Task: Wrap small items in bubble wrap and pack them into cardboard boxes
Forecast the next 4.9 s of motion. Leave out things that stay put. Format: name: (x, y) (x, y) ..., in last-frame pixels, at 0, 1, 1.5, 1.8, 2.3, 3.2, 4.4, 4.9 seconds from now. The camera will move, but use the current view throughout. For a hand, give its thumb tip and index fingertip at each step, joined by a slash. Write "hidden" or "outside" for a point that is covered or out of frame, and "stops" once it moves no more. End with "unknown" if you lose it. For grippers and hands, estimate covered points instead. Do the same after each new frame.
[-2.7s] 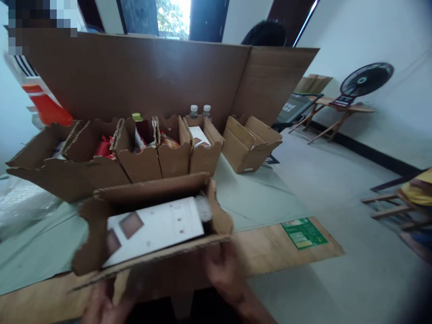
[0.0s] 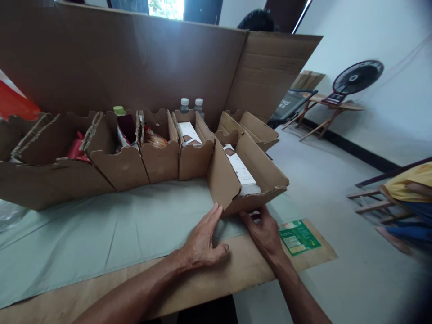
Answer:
cardboard box with white carton: (244, 175) (212, 144) stops
cardboard box with white carton: (194, 147) (194, 147) (199, 167) (251, 214) (198, 200) (161, 177) (154, 179) (154, 179)
narrow bubble wrap strip: hidden hidden hidden hidden hidden outside outside (87, 261)
left hand: (223, 249)/(223, 207) (222, 252)/(228, 227) (201, 233)/(208, 223) (174, 245)/(175, 218) (158, 239)/(138, 210) (123, 222)/(110, 201) outside (131, 277)/(130, 275)
right hand: (242, 210)/(248, 209) (215, 171)/(217, 152) (218, 181)/(213, 181) (316, 258)/(329, 222) (228, 230)/(229, 217) (181, 210)/(186, 200) (184, 202)/(188, 201) (188, 210)/(193, 200)

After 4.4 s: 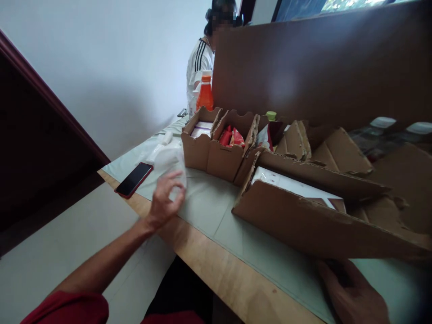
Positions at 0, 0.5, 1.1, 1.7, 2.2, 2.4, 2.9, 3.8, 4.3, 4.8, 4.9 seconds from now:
narrow bubble wrap strip: (170, 167) (217, 232) (233, 237) (210, 242) (212, 240) (212, 244) (210, 239) (214, 216) (213, 222) (212, 228) (211, 230)
left hand: (181, 188)/(183, 188) (251, 283)/(251, 280) (230, 275)/(243, 262) (212, 205)/(206, 199) (209, 192)/(209, 175) (203, 198)/(209, 182) (210, 210)/(215, 205) (203, 250)/(212, 240) (202, 260)/(213, 255) (199, 252)/(204, 241) (200, 264)/(205, 252)
right hand: (315, 254)/(322, 257) (330, 273)/(333, 262) (277, 308)/(263, 299) outside (198, 313)/(195, 307) (223, 271)/(215, 261) outside (224, 232)/(223, 219) (224, 256)/(215, 251) (221, 268)/(215, 257) (221, 266)/(213, 259)

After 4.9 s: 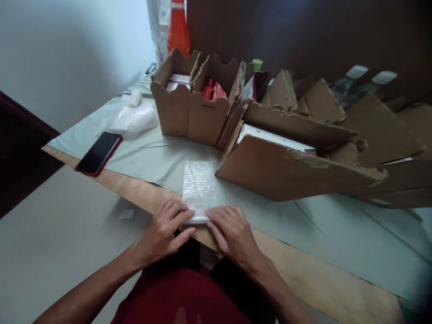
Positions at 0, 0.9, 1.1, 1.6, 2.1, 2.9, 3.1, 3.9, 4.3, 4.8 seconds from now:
cardboard box with white carton: (287, 157) (287, 157) (287, 157) (287, 157) (287, 160) (291, 162) (290, 161) (294, 159) (295, 160) (301, 164)
narrow bubble wrap strip: (199, 193) (199, 198) (208, 200) (232, 240) outside (355, 164) (344, 160) (352, 149) (343, 153) (341, 157)
left hand: (191, 224)/(194, 214) (190, 198)/(190, 187) (181, 206)/(181, 193) (225, 246)/(238, 239) (235, 165)/(232, 147) (233, 177)/(237, 154) (233, 177)/(237, 155) (232, 178)/(237, 156) (232, 176)/(237, 155) (245, 181)/(240, 156)
right hand: (211, 222)/(203, 217) (204, 216)/(200, 204) (213, 205)/(209, 195) (237, 250)/(237, 216) outside (360, 163)/(360, 164) (356, 157)/(350, 160) (375, 136)/(368, 137) (386, 143)/(385, 153) (328, 192)/(329, 182)

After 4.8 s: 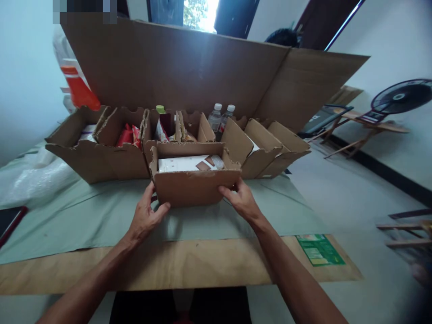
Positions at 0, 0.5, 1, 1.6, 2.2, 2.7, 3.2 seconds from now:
cardboard box with white carton: (194, 176) (193, 182) (236, 203) (235, 188) (235, 158) (232, 147) (232, 147)
cardboard box with orange snack bag: (197, 128) (197, 128) (197, 128) (197, 128) (197, 128) (197, 128) (197, 146)
narrow bubble wrap strip: (217, 162) (226, 167) (245, 177) (223, 160) hidden hidden hidden
left hand: (169, 202)/(162, 181) (159, 218)/(152, 201) (213, 294)/(207, 245) (227, 279)/(235, 244) (232, 213)/(233, 194) (201, 236)/(206, 220) (167, 219)/(172, 211)
right hand: (219, 188)/(222, 179) (225, 202)/(227, 188) (262, 200)/(262, 185) (252, 190)/(240, 178) (256, 189)/(245, 184) (239, 193)/(234, 192) (199, 150)/(195, 145)

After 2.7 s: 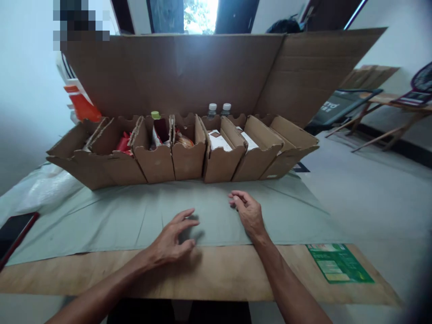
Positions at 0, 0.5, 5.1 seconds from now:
cardboard box with orange snack bag: (189, 149) (188, 148) (235, 234)
left hand: (192, 241)/(199, 224) (159, 223)/(164, 216) outside/(210, 297)
right hand: (234, 195)/(230, 194) (190, 152)/(187, 147) (284, 281)/(281, 266)

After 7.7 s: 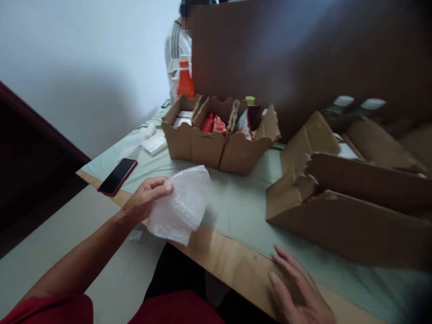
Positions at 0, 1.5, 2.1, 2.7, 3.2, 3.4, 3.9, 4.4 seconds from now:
wide bubble wrap sheet: (181, 203) (251, 261) (228, 241) (214, 229) (214, 240) (216, 235) (216, 224) (216, 222)
left hand: (173, 188)/(167, 195) (220, 238)/(224, 245) (200, 220)/(198, 210) (191, 234)/(189, 211) (178, 224)/(183, 223) (166, 244)/(170, 208) (191, 213)/(192, 199) (191, 206)/(194, 190)
right hand: (272, 274)/(270, 258) (279, 269)/(269, 263) (271, 231)/(266, 220) (240, 264)/(233, 243) (263, 267)/(242, 256) (264, 267)/(248, 259) (243, 231)/(245, 213) (244, 224)/(249, 206)

